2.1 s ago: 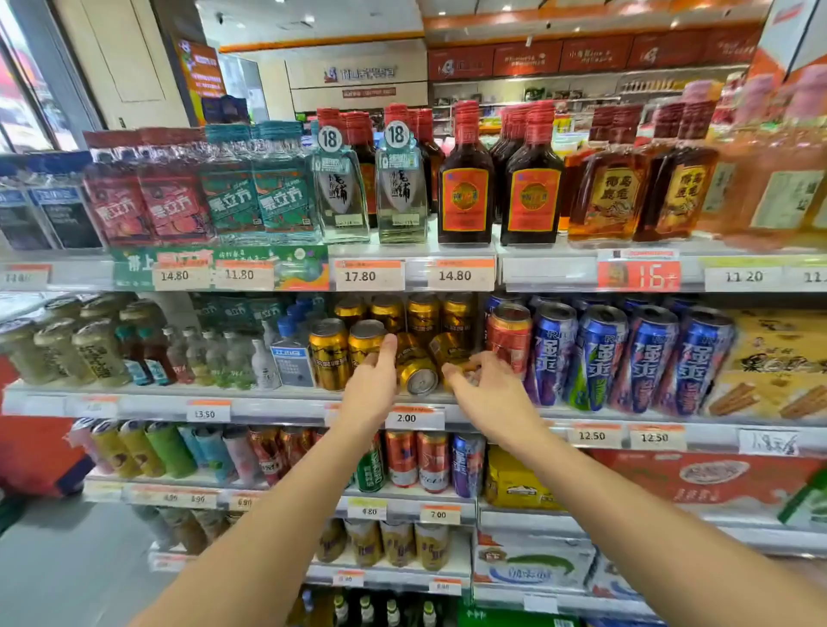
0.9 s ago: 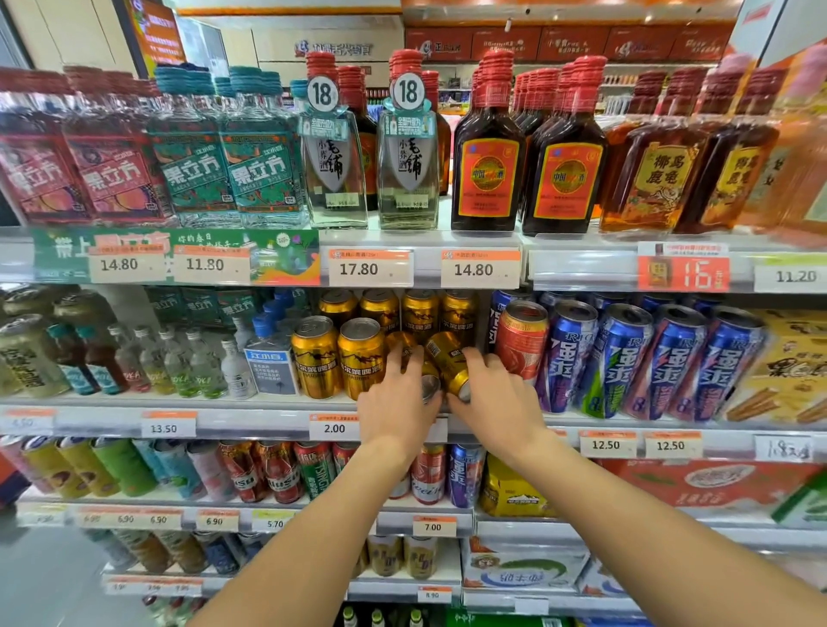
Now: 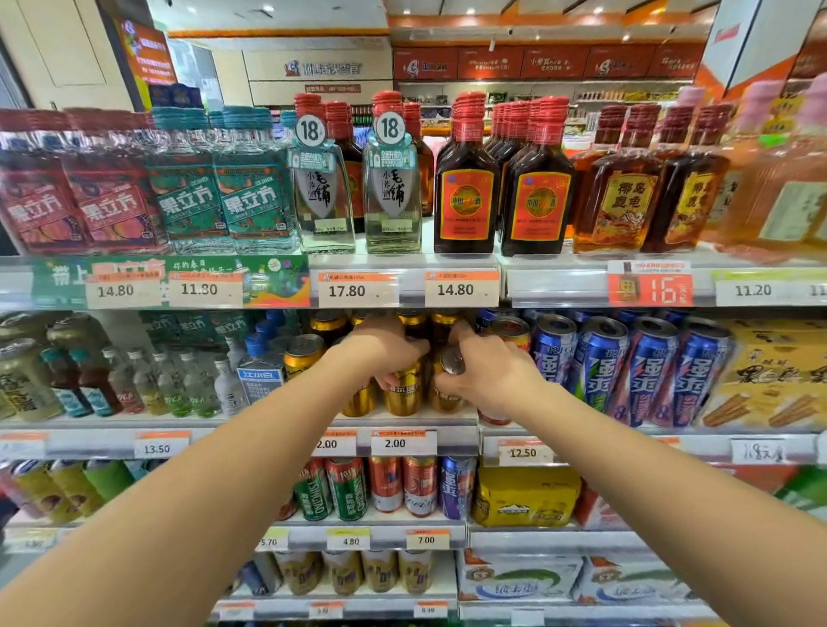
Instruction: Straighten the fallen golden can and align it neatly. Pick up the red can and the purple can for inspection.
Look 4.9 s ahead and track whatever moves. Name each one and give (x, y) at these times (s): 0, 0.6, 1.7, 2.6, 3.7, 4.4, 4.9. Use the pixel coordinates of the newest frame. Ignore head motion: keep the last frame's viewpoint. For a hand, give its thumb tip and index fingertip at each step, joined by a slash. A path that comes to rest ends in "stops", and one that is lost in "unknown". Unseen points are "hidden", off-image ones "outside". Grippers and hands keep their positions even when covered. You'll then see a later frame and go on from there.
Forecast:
golden beer can: (403, 385) (402, 384) (403, 381) (396, 368) stops
red Budweiser can: (508, 349) (508, 349) (502, 371) (503, 382) (580, 489) (573, 506) (567, 503)
left hand: (424, 340)/(398, 358) (414, 358)/(400, 360) (414, 344)/(407, 327) (425, 380)/(428, 371) (479, 492)/(455, 455) (472, 484)/(455, 465) (481, 499)/(457, 464)
right hand: (440, 374)/(457, 342) (432, 368)/(441, 340) (502, 352)/(536, 315) (479, 390)/(513, 337) (563, 484)/(602, 439) (554, 506)/(585, 452) (551, 500)/(581, 452)

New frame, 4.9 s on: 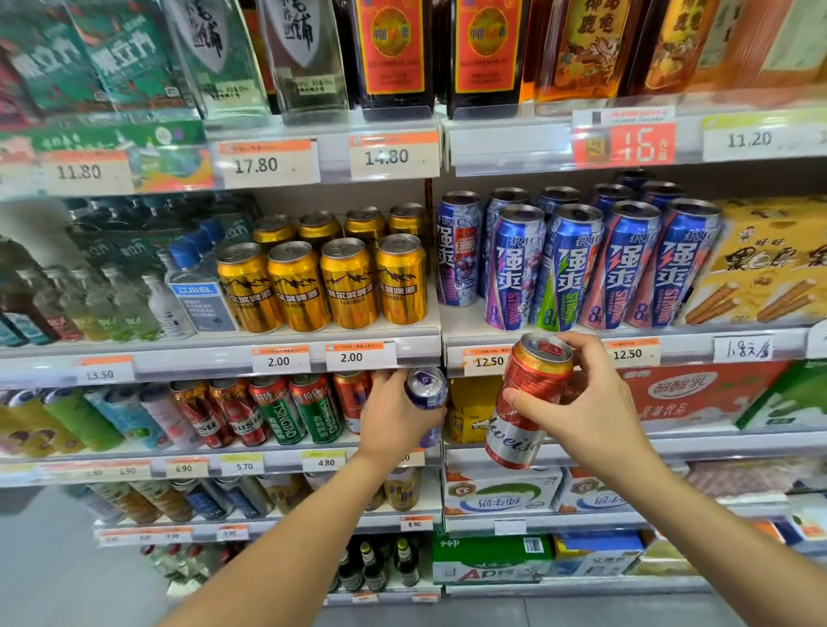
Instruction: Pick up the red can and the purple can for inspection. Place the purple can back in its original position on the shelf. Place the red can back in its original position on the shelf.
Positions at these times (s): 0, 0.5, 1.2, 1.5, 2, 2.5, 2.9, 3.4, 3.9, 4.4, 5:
red Budweiser can: (527, 401) (539, 397) (579, 348) (584, 343) (604, 349) (616, 354) (616, 361) (601, 359) (573, 367) (478, 411) (432, 429)
purple RIO can: (426, 403) (421, 437) (407, 357) (423, 329) (453, 288) (468, 264) stops
left hand: (446, 409)/(422, 377) (441, 439)/(422, 391) (426, 326)/(391, 284) (446, 296)/(412, 252) (486, 253)/(443, 207) (498, 237)/(466, 207) (503, 243)/(465, 204) (496, 249)/(456, 206) (498, 252)/(456, 200) (402, 327)/(399, 313) (357, 408)/(354, 397)
right hand: (508, 398)/(543, 347) (515, 391)/(552, 333) (549, 336)/(584, 264) (557, 333)/(589, 258) (578, 338)/(610, 269) (592, 344)/(627, 281) (592, 352)/(625, 293) (578, 351)/(613, 293) (552, 361)/(582, 302) (453, 408)/(490, 351) (410, 440)/(443, 390)

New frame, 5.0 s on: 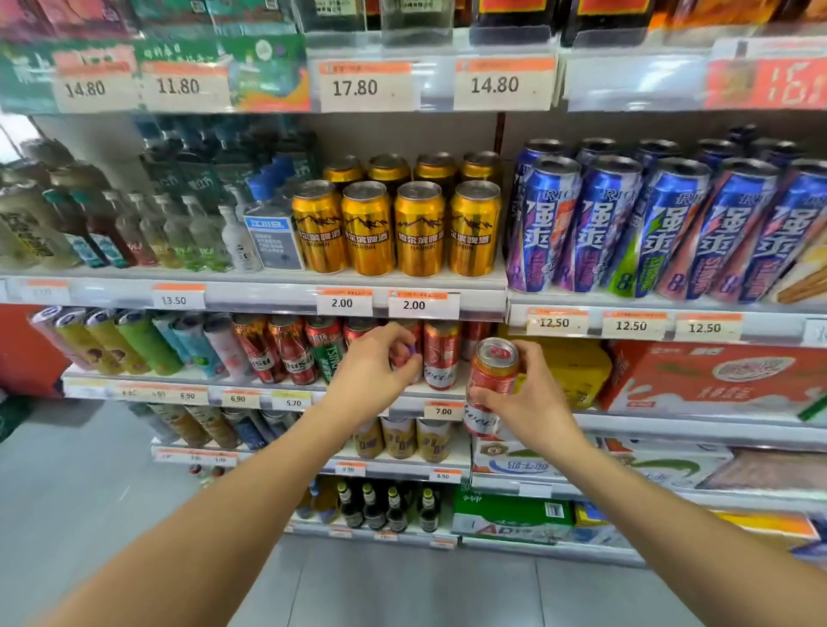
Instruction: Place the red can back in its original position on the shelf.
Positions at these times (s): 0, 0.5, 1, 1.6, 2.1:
red Budweiser can: (490, 385) (486, 366) (479, 357) stops
right hand: (468, 393)/(502, 349) (471, 367)/(494, 350) (468, 353)/(482, 348) (470, 354)/(485, 340) (470, 353)/(477, 349)

